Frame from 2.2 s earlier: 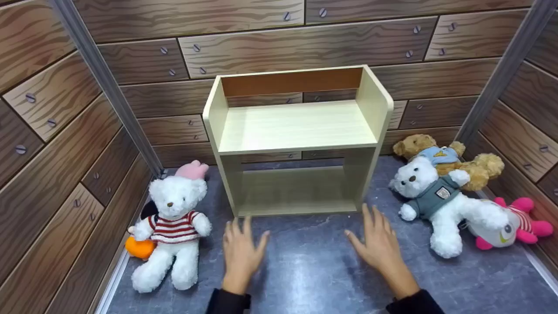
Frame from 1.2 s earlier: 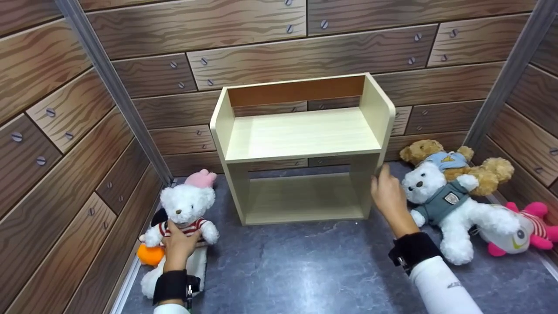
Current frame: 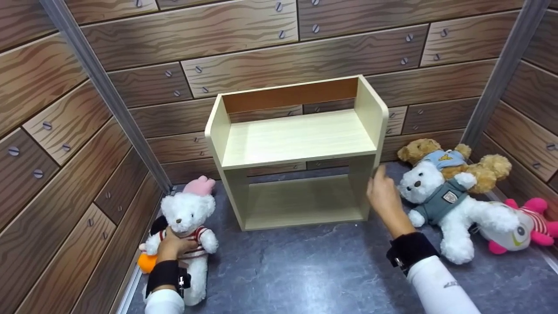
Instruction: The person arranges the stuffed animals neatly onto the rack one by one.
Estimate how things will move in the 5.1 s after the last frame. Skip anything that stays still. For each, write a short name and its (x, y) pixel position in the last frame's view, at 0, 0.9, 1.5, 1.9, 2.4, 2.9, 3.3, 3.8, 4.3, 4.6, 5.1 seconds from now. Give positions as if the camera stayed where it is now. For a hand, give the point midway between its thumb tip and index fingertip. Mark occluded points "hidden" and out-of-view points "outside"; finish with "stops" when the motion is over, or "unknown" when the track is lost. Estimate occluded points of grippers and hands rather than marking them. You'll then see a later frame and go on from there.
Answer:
white teddy bear in red striped sweater: (186, 234) (188, 238) (190, 238) (209, 213) (244, 156) (251, 115) (253, 102) (252, 101) (254, 105) stops
left hand: (195, 237) (196, 241) (198, 233) (218, 205) (250, 151) (256, 115) (255, 100) (252, 99) (255, 104) stops

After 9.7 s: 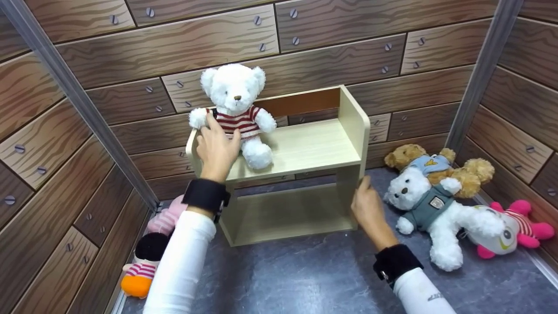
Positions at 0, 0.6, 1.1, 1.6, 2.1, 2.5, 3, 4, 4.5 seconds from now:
left hand: (234, 127) (215, 185) (222, 201) stops
right hand: (367, 188) (371, 196) (425, 208) (438, 208) (433, 205) (434, 207) (434, 207) (432, 209) (434, 212)

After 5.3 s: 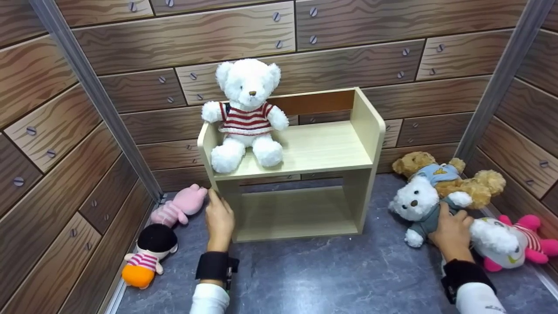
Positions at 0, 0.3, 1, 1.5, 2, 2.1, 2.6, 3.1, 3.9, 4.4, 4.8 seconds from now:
white teddy bear in green shirt: (433, 215) (433, 215) (432, 216) (434, 218) (444, 208) (444, 204) (449, 178) (426, 146) (315, 91) (315, 94) (301, 97)
right hand: (439, 222) (440, 222) (440, 222) (443, 222) (450, 209) (451, 204) (455, 177) (430, 140) (326, 92) (330, 94) (314, 97)

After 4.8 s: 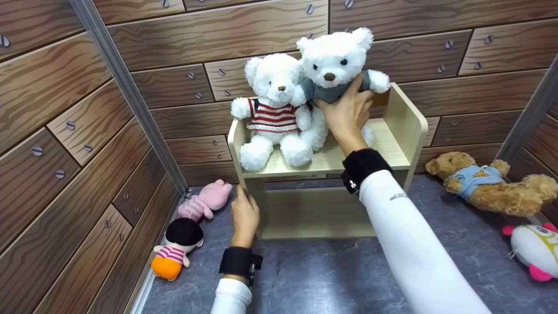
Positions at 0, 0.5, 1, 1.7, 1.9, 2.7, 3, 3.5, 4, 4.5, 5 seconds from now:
white teddy bear in green shirt: (332, 93) (328, 95) (329, 96) (324, 101) stops
left hand: (256, 194) (256, 194) (268, 180) (282, 174) (286, 175) (283, 174) (283, 175) (283, 177) (283, 178) (284, 179) (283, 185)
right hand: (347, 93) (340, 96) (340, 99) (339, 105) (338, 107) (338, 110) (339, 109) (340, 110) (338, 111) (340, 111) (342, 116)

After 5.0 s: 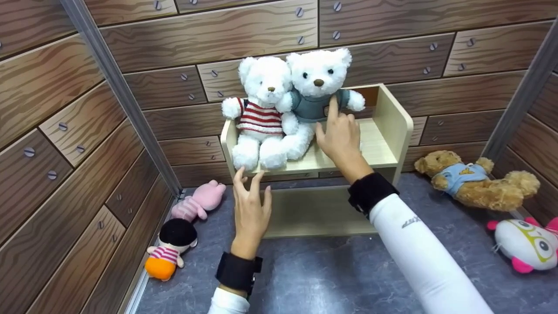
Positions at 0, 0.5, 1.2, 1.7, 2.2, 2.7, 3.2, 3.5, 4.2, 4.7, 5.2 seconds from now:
brown teddy bear in light blue shirt: (471, 181) (471, 181) (471, 181) (471, 181) (472, 178) (464, 182) (458, 185) (456, 186) (453, 192) (455, 189) (473, 145)
left hand: (275, 183) (248, 187) (249, 194) stops
right hand: (332, 115) (333, 133) (355, 179) (406, 209) (469, 192) unknown

